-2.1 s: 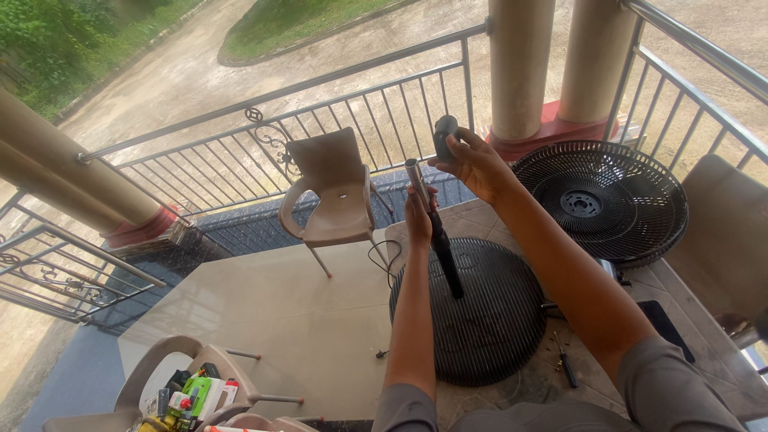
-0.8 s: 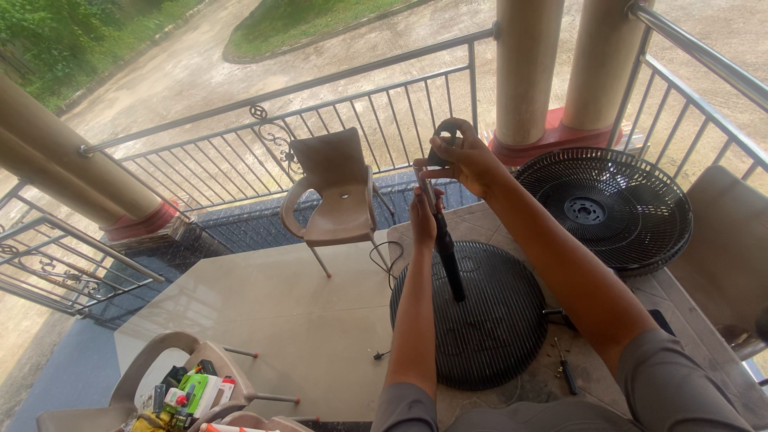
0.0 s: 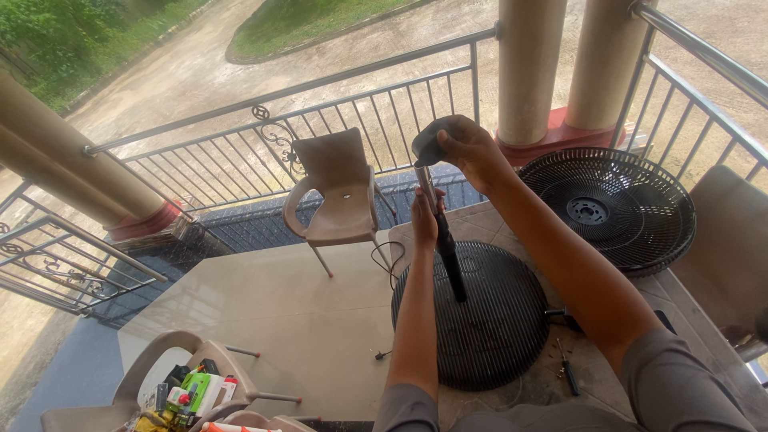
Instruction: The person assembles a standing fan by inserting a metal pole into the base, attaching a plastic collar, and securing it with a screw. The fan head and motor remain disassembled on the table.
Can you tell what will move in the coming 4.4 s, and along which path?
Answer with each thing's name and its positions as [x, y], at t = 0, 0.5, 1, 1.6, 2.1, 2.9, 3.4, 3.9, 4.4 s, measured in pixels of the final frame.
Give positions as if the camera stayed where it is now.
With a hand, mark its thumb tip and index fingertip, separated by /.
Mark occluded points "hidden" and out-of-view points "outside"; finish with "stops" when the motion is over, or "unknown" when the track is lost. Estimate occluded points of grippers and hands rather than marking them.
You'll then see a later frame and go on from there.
black plastic collar: [432, 142] [414, 153] [409, 157] [415, 169] [414, 170] [411, 176] [417, 179] [436, 170] [431, 165]
left hand: [416, 190]/[443, 195] [415, 190]/[442, 196] [414, 191]/[441, 196] [413, 189]/[433, 192] [407, 166]/[405, 158] [418, 182]/[397, 171] [431, 189]/[406, 175] [442, 170]/[427, 165] [426, 174]/[411, 147]
right hand: [443, 132]/[436, 126] [420, 155]/[418, 137] [414, 164]/[412, 143] [419, 176]/[417, 155] [417, 178]/[419, 160] [416, 182]/[408, 167] [420, 203]/[414, 196] [419, 211]/[418, 201] [420, 203]/[418, 190]

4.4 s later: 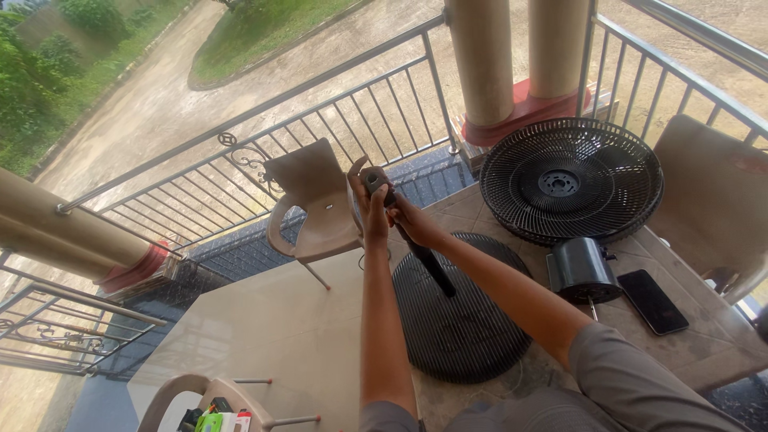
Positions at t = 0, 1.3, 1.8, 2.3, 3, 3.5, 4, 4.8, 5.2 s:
small metal screw: hidden [554, 337] [558, 351] [532, 334] [512, 347] [493, 332] hidden hidden hidden
left hand: [385, 185]/[366, 160] [365, 190]/[366, 175] [334, 224]/[335, 208] outside/[758, 356] [394, 170]/[381, 178] [397, 169]/[382, 176] [380, 158]/[373, 183] [352, 159]/[368, 174] [377, 144]/[371, 157]
right hand: [391, 209]/[387, 196] [554, 331]/[545, 327] [565, 345]/[555, 342] [544, 333]/[533, 329] [523, 345]/[511, 342] [501, 334]/[490, 329] [414, 229]/[414, 197] [378, 220]/[388, 216] [382, 218]/[391, 214]

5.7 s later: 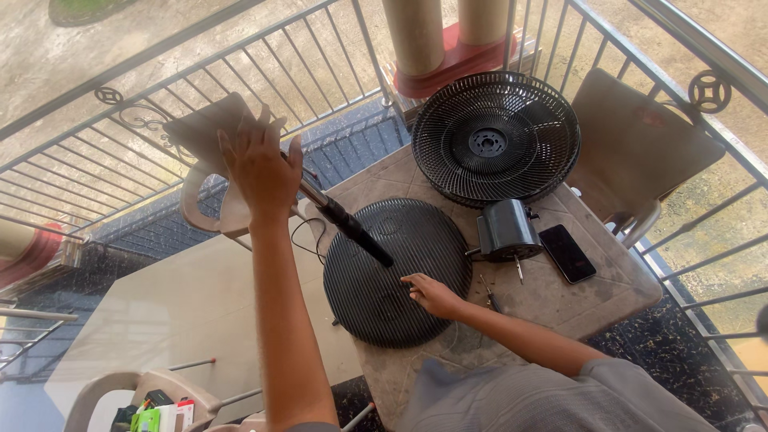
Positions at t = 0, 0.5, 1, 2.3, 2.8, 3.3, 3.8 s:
black plastic collar: [276, 160] [294, 166] [285, 179] [284, 174] [280, 173] [283, 172] [287, 172]
small metal screw: [406, 284] [445, 289] [443, 300] [402, 254] hidden hidden hidden
left hand: [297, 131]/[280, 122] [331, 140]/[306, 162] [327, 150]/[310, 170] [278, 122]/[297, 153] [262, 127]/[277, 132] [263, 126]/[288, 145] [262, 126]/[285, 145]
right hand: [412, 295]/[403, 280] [451, 295]/[445, 285] [447, 303]/[442, 295] [408, 259]/[400, 251] [286, 185]/[275, 150] [294, 185]/[292, 156] [294, 188]/[301, 159]

